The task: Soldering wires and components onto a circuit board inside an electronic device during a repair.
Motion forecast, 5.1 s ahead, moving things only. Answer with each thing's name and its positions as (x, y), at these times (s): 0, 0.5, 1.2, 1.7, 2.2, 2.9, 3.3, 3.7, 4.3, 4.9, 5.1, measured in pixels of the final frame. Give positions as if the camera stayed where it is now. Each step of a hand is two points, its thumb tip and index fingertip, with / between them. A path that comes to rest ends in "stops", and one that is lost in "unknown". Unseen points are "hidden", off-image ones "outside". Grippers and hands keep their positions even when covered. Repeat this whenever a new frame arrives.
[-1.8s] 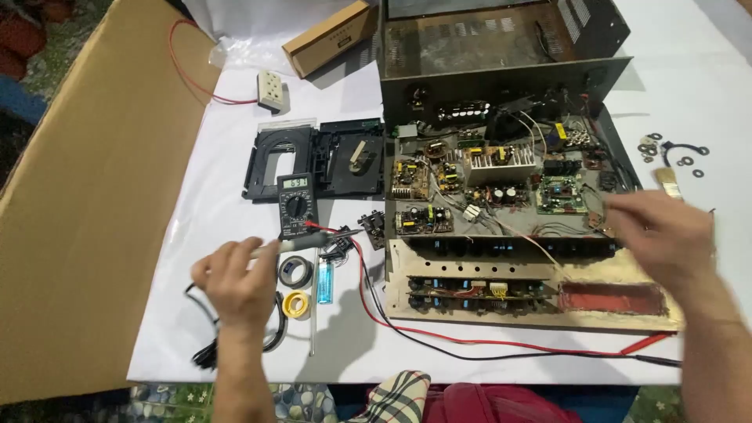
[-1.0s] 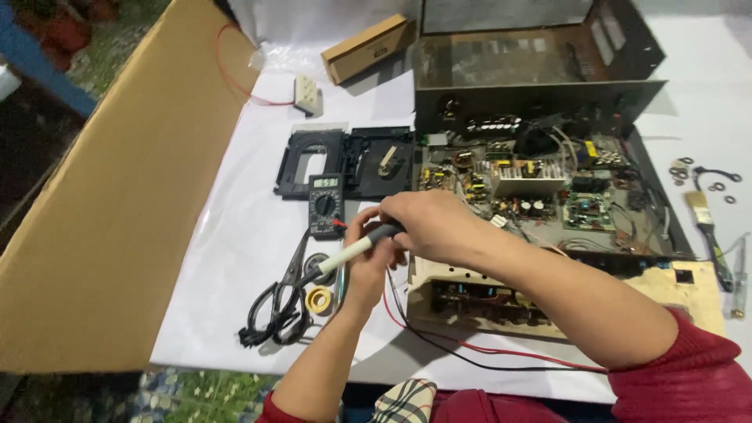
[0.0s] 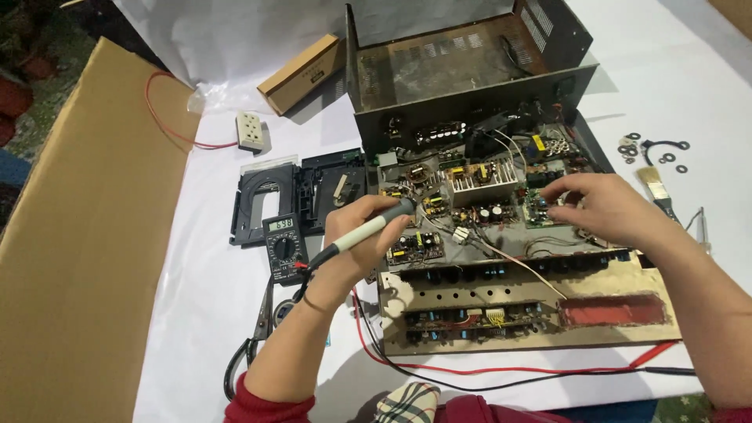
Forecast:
soldering iron with white and grey handle: (370, 228) (348, 209) (385, 206) (379, 205) (390, 206) (424, 212) stops
pinkish-white wire: (521, 264) (521, 264) (521, 264) (488, 241) (530, 192) (500, 227) (499, 229) (501, 234) stops
left hand: (407, 218)/(399, 204) (378, 198)/(376, 194) (414, 211)/(408, 202) (406, 207)/(403, 198) (421, 209)/(416, 198) (448, 218)/(444, 203) (443, 217)/(440, 202) (443, 215)/(440, 200) (443, 218)/(444, 206) stops
right hand: (549, 213)/(540, 203) (527, 214)/(517, 200) (522, 215)/(519, 212) (498, 243)/(486, 240) (546, 188)/(550, 195) (520, 219)/(510, 217) (521, 220)/(511, 219) (521, 225)/(513, 225) (518, 226)/(508, 224) stops

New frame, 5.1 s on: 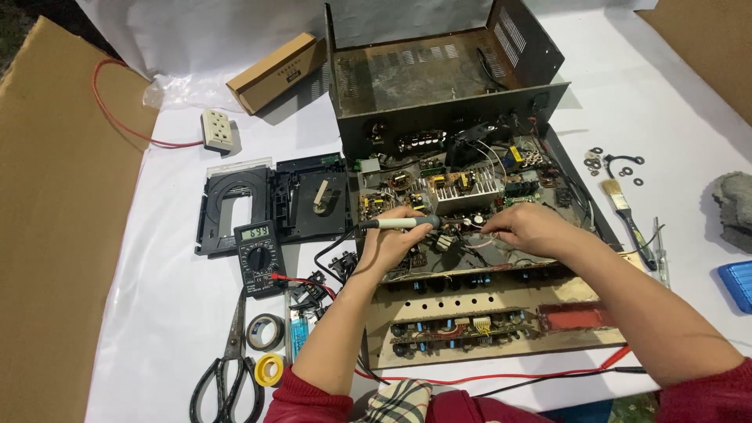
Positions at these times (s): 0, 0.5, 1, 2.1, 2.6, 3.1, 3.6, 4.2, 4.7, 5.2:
soldering iron with white and grey handle: (405, 222) (405, 220) (418, 218) (416, 219) (387, 206) (364, 198) stops
pinkish-white wire: (482, 243) (483, 243) (486, 243) (491, 237) (492, 237) (457, 225) (451, 218) (448, 213) (454, 219) (452, 223)
left hand: (429, 225)/(425, 217) (429, 229)/(427, 213) (439, 227)/(438, 208) (437, 229)/(436, 211) (415, 216)/(409, 201) (383, 206)/(376, 191) stops
right hand: (499, 234)/(485, 231) (501, 234)/(485, 231) (506, 234)/(492, 229) (517, 235)/(500, 234) (517, 236)/(498, 234) (453, 211)/(436, 210) (435, 198)/(432, 199) (438, 193)/(428, 192) (435, 204)/(442, 204) (432, 201)/(438, 204)

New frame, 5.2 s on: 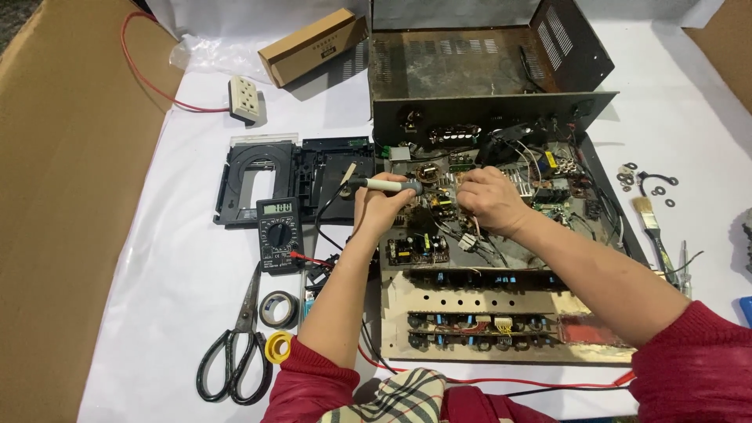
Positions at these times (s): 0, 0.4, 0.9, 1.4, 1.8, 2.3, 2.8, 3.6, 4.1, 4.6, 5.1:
right hand: (458, 197)/(463, 201) (456, 199)/(460, 201) (461, 200)/(465, 203) (464, 201)/(466, 203) (465, 207)/(465, 201) (462, 209)/(465, 203) (461, 206)/(462, 204) (465, 208)/(462, 202) (462, 200)/(455, 195) (457, 195)/(447, 190) (462, 204)/(455, 198)

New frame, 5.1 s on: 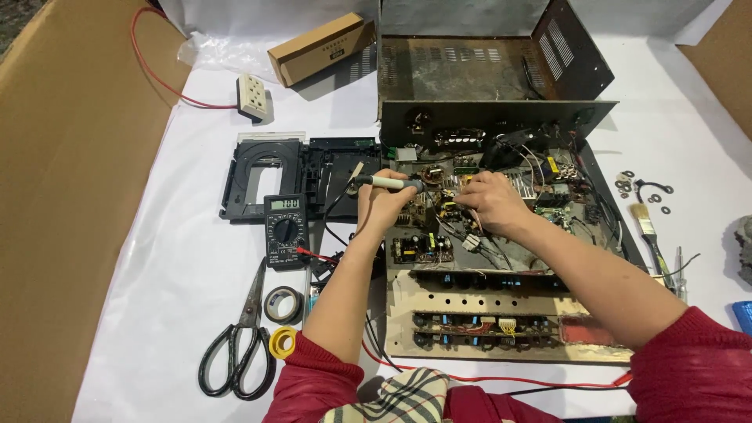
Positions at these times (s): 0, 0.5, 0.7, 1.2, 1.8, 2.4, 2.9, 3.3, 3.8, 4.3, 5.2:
soldering iron with white and grey handle: (394, 183) (393, 183) (394, 184) (394, 183) (393, 184) (394, 184) (384, 179) (386, 180) (382, 177) stops
pinkish-white wire: (476, 216) (478, 215) (478, 216) (476, 215) (474, 215) (476, 215) (478, 212) (471, 210) (475, 208) (464, 180) (453, 186)
left hand: (410, 193)/(406, 180) (411, 192)/(405, 180) (410, 193)/(405, 180) (411, 192)/(406, 179) (412, 192)/(405, 181) (411, 191)/(406, 181) (403, 184)/(396, 173) (405, 185)/(397, 174) (401, 183)/(395, 171) stops
right hand: (466, 207)/(459, 201) (466, 202)/(456, 197) (465, 204)/(456, 197) (464, 206)/(457, 198) (467, 206)/(457, 199) (466, 207)/(458, 199) (461, 197)/(451, 187) (463, 190)/(452, 187) (465, 188)/(454, 180) (467, 185)/(461, 171) (462, 196)/(469, 195)

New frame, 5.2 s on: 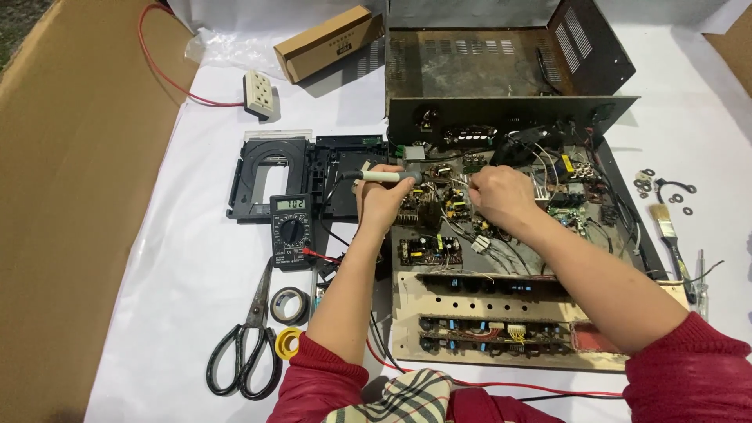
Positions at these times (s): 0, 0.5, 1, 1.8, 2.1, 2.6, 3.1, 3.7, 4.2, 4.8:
soldering iron with white and grey handle: (388, 176) (391, 177) (394, 177) (375, 172) (376, 175) (370, 173) (372, 172) (374, 173) (373, 175) (364, 173)
pinkish-white wire: (464, 184) (462, 184) (463, 184) (453, 186) (446, 188) (442, 183) (438, 186) stops
left hand: (409, 180)/(399, 170) (411, 180)/(402, 171) (414, 180)/(404, 171) (396, 179)/(387, 169) (393, 183)/(385, 172) (389, 181)/(381, 170) (391, 181)/(383, 172) (392, 182)/(385, 172) (393, 183)/(385, 174) (387, 181)/(378, 173)
right hand: (473, 194)/(481, 193) (469, 193)/(478, 192) (470, 195)/(477, 191) (461, 192)/(468, 192) (455, 195)/(461, 190) (450, 189)/(456, 186) (448, 192)/(455, 189) (448, 192)/(453, 192) stops

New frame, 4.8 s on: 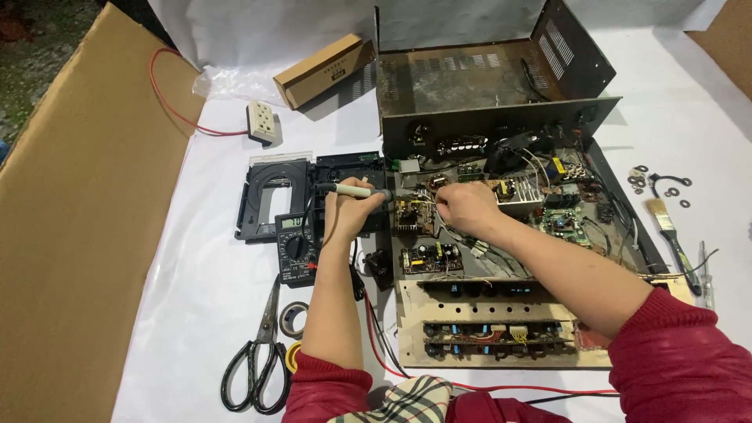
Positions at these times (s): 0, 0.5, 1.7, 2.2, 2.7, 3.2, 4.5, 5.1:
soldering iron with white and grey handle: (360, 192) (358, 191) (358, 196) (356, 196) (355, 195) (357, 196) (341, 195) (344, 195)
pinkish-white wire: (430, 201) (429, 205) (429, 210) (428, 210) (429, 211) (429, 212) (420, 212) (419, 213)
left hand: (381, 198)/(373, 191) (381, 198)/(372, 191) (379, 204)/(371, 198) (379, 204)/(369, 198) (379, 204)/(370, 197) (379, 206)/(371, 199) (364, 202)/(356, 197) (365, 205)/(359, 197)
right hand: (439, 206)/(444, 205) (438, 209)/(445, 208) (433, 212)/(443, 212) (435, 214)/(444, 214) (435, 211)/(445, 212) (435, 212)/(444, 214) (426, 215)/(429, 212) (427, 217)/(430, 214)

